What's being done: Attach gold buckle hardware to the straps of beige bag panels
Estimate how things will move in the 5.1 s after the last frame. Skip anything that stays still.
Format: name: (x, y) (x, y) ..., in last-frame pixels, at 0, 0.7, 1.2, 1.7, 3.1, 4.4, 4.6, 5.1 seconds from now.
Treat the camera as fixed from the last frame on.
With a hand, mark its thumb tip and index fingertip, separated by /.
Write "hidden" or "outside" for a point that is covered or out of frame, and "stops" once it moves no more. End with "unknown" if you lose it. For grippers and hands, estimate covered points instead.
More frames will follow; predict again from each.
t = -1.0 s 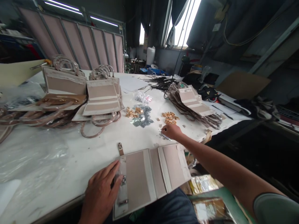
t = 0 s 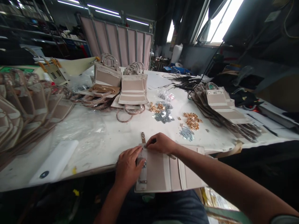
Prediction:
beige and brown bag panel with handles and straps: (169, 169) (169, 169) (169, 169) (169, 169) (164, 171) (163, 168) (163, 169) (166, 170)
small black hand tool: hidden hidden hidden hidden (155, 142) (142, 137) (140, 138) (148, 135)
left hand: (141, 159)/(142, 148) (141, 158)/(142, 147) (141, 152)/(140, 144) (144, 145)/(142, 147) (143, 146)/(141, 147) unknown
right hand: (150, 147)/(148, 147) (147, 148)/(145, 148) (148, 147)/(145, 147) (149, 147)/(148, 147) (147, 138)/(150, 146) (131, 136)/(138, 143) (131, 139)/(138, 145) (138, 132)/(145, 140)

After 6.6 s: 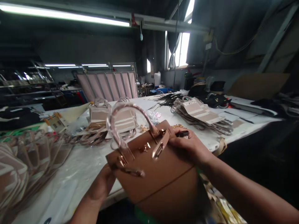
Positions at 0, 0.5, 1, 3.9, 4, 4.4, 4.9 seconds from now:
beige and brown bag panel with handles and straps: (156, 177) (145, 164) (151, 169) (152, 199) (152, 205) (145, 210) (144, 208)
small black hand tool: (183, 134) (169, 141) hidden hidden hidden hidden hidden
right hand: (169, 144)/(167, 142) (155, 143)/(157, 133) (162, 130)/(166, 144) (144, 186)/(148, 192) (145, 183)/(148, 189) (144, 176)/(150, 179) (144, 175)/(149, 175)

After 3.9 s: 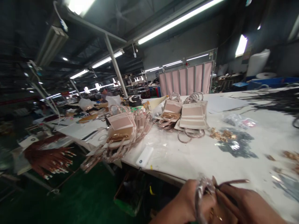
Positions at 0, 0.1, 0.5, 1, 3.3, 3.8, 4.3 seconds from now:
beige and brown bag panel with handles and straps: (219, 210) (216, 215) (206, 211) (205, 208) outside outside outside
small black hand tool: hidden hidden hidden hidden hidden outside (240, 153)
left hand: (216, 200)/(209, 199) (214, 195)/(211, 197) (212, 182)/(211, 179) (211, 180)/(210, 180) unknown
right hand: (213, 190)/(215, 199) (214, 188)/(215, 196) (214, 179)/(220, 188) (213, 178)/(219, 184) outside (291, 142)/(290, 144) (229, 150)/(229, 151)

